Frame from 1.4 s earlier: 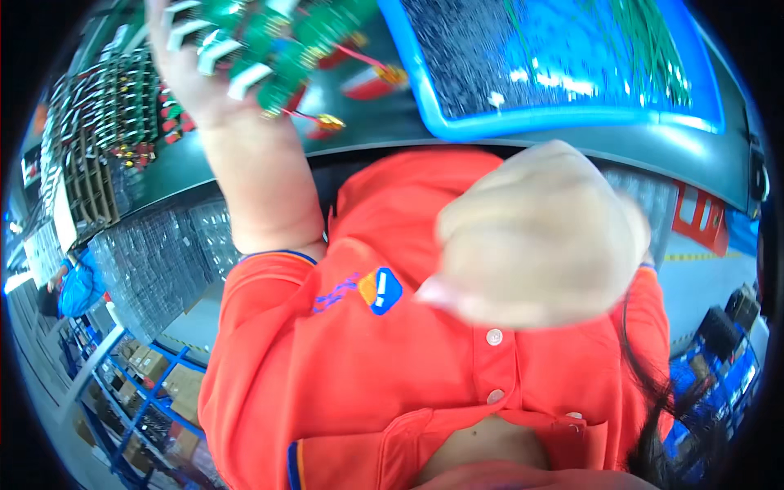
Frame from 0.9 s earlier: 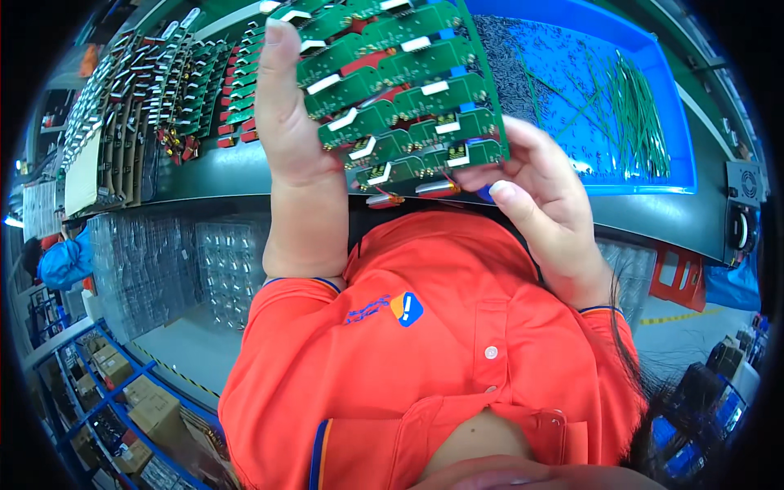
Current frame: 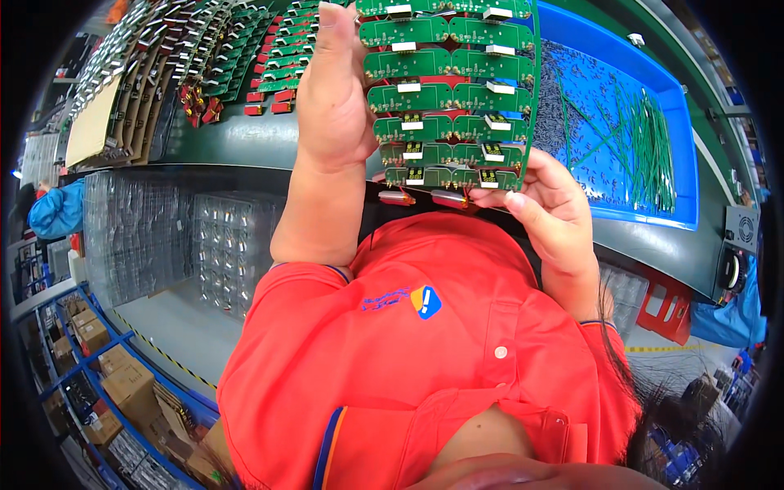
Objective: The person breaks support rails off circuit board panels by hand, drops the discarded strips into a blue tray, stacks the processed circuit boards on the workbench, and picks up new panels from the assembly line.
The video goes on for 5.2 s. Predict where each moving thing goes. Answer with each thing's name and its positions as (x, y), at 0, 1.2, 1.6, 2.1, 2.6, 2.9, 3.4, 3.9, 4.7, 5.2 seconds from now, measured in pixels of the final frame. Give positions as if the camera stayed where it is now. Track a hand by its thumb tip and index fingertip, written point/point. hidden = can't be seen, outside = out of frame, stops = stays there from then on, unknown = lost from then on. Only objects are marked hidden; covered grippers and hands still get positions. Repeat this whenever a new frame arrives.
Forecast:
green circuit board panel: (451, 92) (392, 29) stops
green circuit board panel: hidden (119, 23) (119, 23) (125, 9) hidden (722, 115) (661, 98) (649, 108) (686, 127) (687, 114)
left hand: (291, 22)/(365, 4) (269, 11)/(244, 0) (163, 19)/(125, 24) (134, 26)/(131, 16) unknown
right hand: (505, 200)/(493, 145) (547, 220)/(542, 181) (553, 222)/(542, 182) (572, 213)/(558, 177) unknown

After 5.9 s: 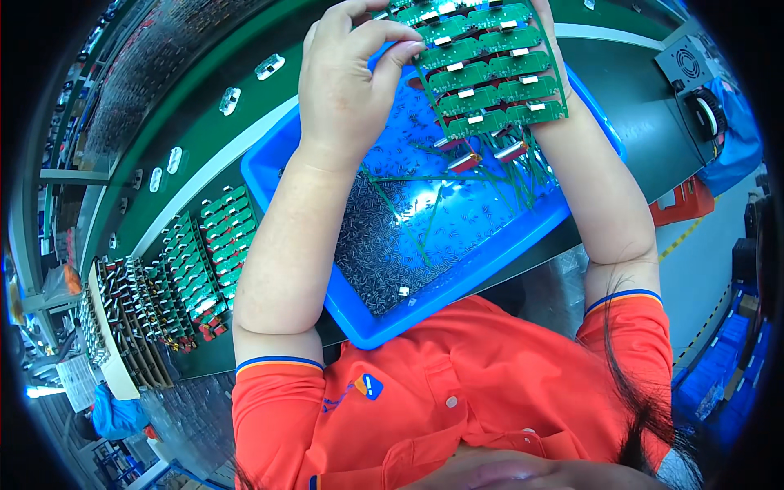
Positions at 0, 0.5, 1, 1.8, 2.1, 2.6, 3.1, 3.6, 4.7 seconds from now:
green circuit board panel: (484, 59) (484, 57) (472, 56) (469, 57) (459, 58) stops
left hand: (400, 48)/(403, 36) (417, 58)/(406, 37) (394, 41)/(383, 31) (383, 33)/(371, 10) (381, 28)/(371, 19) (383, 28)/(370, 7) (386, 33)/(376, 17) (372, 27)/(358, 7) (319, 24)/outside

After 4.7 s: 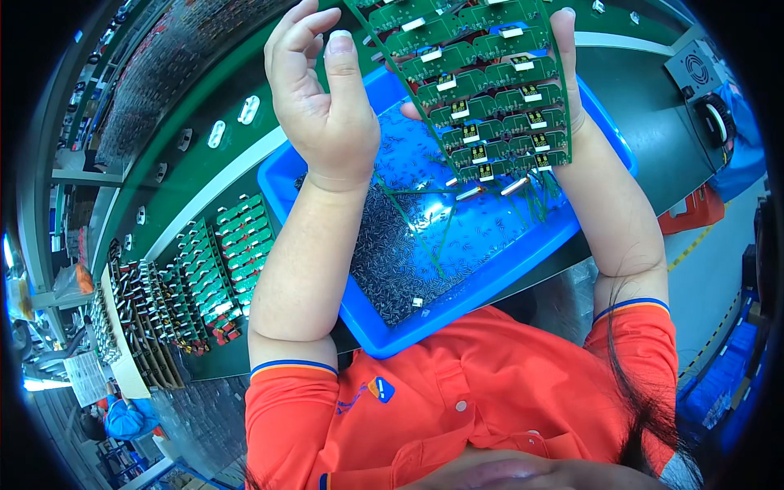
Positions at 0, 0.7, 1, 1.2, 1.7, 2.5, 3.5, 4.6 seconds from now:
green circuit board panel: (475, 76) (465, 85) (465, 88) (442, 100) (431, 108) (453, 81) (452, 93) (472, 89)
left hand: (335, 38)/(324, 11) (329, 33)/(326, 26) (320, 39)/(329, 29) (308, 34)/(337, 25) (312, 29)/(345, 33) (393, 38)/(388, 30) (366, 33)/(360, 18) (399, 41)/(392, 34)
right hand: outside (562, 2)/(411, 22) (548, 10)/(416, 37) (528, 107)/(413, 80) (451, 54)/(411, 60) (495, 20)/(407, 49) (493, 50)/(397, 94) (525, 26)/(401, 64)

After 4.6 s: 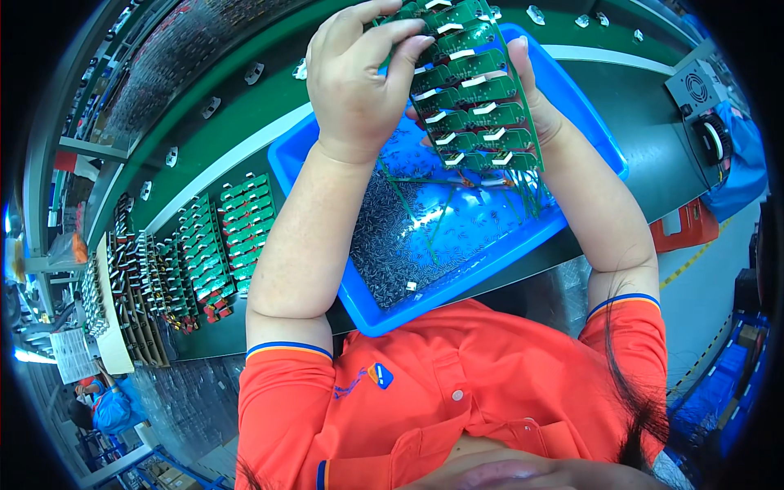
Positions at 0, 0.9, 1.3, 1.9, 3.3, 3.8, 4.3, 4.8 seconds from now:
green circuit board panel: (468, 83) (467, 88) (473, 86) (480, 83) (507, 60) (496, 60) (482, 64) (470, 88)
left hand: (406, 37)/(400, 30) (427, 52)/(425, 34) (451, 58)/(443, 47) (462, 67)/(453, 58) (477, 100)/(480, 86) (497, 112)/(489, 97) (470, 76)/(465, 69) (461, 61)/(456, 55)
right hand: (517, 28)/(406, 60) (527, 31)/(428, 48) (533, 29)/(431, 43) (530, 14)/(425, 23) (567, 7)/outside (553, 11)/(463, 8) (521, 25)/(435, 24) (515, 45)/(428, 13)

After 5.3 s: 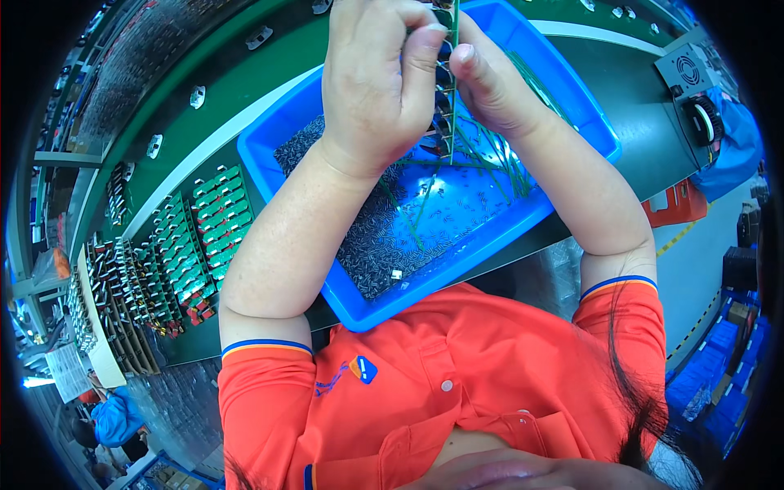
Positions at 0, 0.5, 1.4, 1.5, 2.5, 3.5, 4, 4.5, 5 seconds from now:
green circuit board panel: (443, 73) (431, 81) (487, 19) (489, 11) (293, 12) (370, 231) (362, 220) (358, 213) (358, 203)
thin green support rail strip: hidden hidden hidden hidden hidden (430, 285) (428, 268) (426, 248) (427, 243)
left hand: (416, 32)/(427, 19) outside outside outside (212, 148)/(199, 64) (280, 286)/(296, 193) (281, 259)/(294, 179) (274, 224)/(293, 161) (257, 213)/(271, 166)
right hand: (472, 50)/outside (434, 75)/(401, 8) (485, 29)/outside (486, 25)/outside outside (461, 110)/(415, 133) (411, 230)/(417, 252) (414, 285)/(435, 282) (424, 304)/(443, 296)

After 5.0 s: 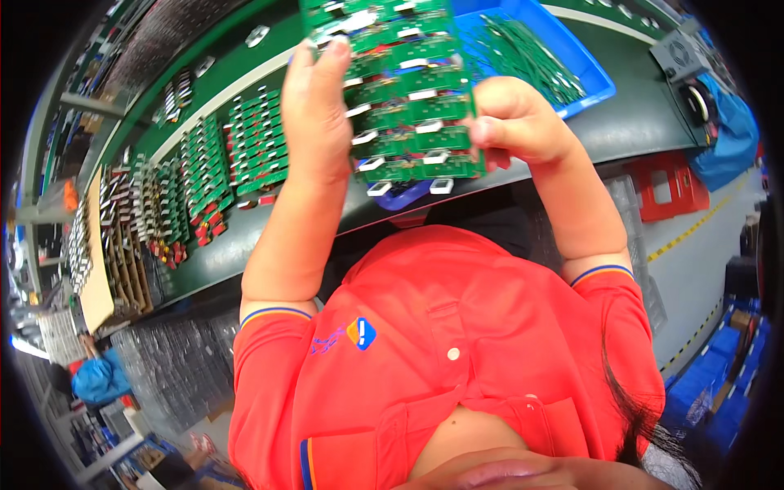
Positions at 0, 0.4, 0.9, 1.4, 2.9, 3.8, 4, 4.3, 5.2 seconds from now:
green circuit board panel: (402, 86) (396, 98) (390, 100) (362, 96) (265, 136) stops
green circuit board panel: (80, 247) (80, 247) (80, 247) (80, 247) (80, 247) (66, 244) (65, 208) outside outside
thin green support rail strip: (467, 80) (464, 81) (502, 76) hidden hidden hidden hidden hidden hidden
left hand: (336, 41)/(347, 28) (318, 49)/(337, 46) (312, 51)/(333, 48) (281, 63)/(304, 53) (275, 140)/(282, 138) (87, 213)/(84, 210) (68, 196)/(75, 186) outside (469, 27)/(465, 14)
right hand: (464, 136)/(477, 153) (470, 125)/(465, 150) (501, 91)/(497, 133) (449, 117)/(441, 97) (514, 118)/(513, 109) (497, 67)/(490, 56) (505, 66)/(497, 57) outside outside

